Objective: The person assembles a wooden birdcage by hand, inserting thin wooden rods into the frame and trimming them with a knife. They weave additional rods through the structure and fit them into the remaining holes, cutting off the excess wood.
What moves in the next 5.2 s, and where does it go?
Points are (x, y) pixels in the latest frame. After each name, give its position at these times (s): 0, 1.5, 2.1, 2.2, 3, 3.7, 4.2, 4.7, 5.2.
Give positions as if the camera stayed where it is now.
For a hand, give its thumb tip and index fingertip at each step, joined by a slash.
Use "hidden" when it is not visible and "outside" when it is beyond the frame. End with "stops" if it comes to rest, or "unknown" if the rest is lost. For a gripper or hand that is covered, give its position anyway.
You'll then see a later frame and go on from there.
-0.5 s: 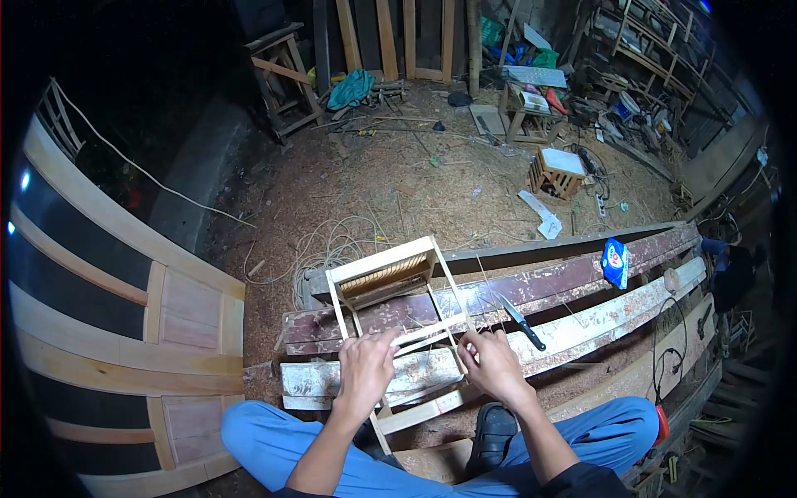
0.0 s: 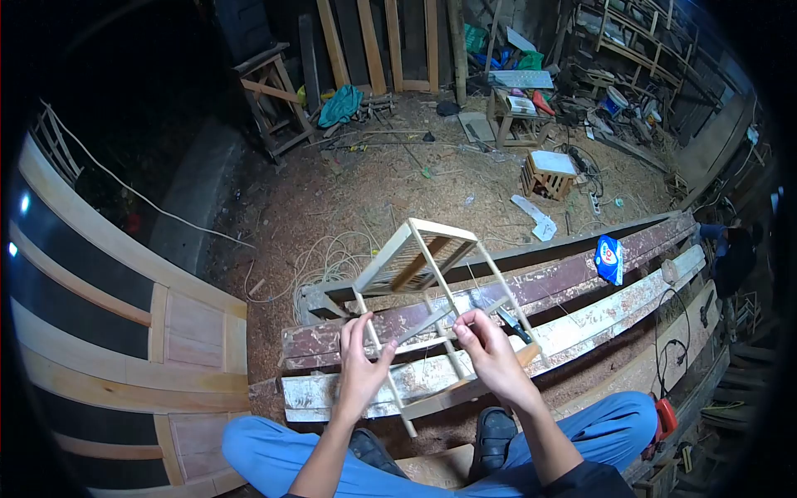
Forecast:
wooden birdcage frame: (438, 317) (419, 348) (425, 354) (425, 355) (431, 356) (402, 364) (397, 357) stops
thin wooden rod: hidden (515, 375) (517, 386) hidden hidden (536, 394) stops
left hand: (395, 343)/(368, 313) (350, 322)/(341, 303) (406, 335)/(400, 302) (420, 337)/(419, 305) (440, 332)/(441, 316) (420, 327)/(418, 304) (416, 328)/(414, 306) (418, 327)/(416, 305) (422, 332)/(420, 311)
right hand: (457, 323)/(457, 325) (485, 307)/(484, 312) (485, 315)/(485, 318) (486, 316)/(486, 319) (509, 327)/(507, 309) (467, 340)/(467, 333) (460, 337)/(462, 329) stops

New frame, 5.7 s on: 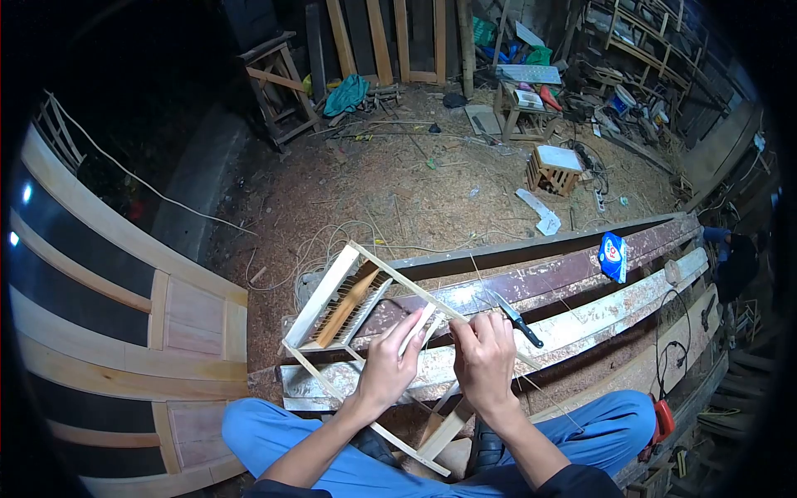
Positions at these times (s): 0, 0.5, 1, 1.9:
thin wooden rod: (534, 386) (518, 395) hidden hidden
right hand: (462, 336)/(456, 318) (444, 335)/(445, 323) (450, 335)/(450, 327) (464, 333)/(461, 331)

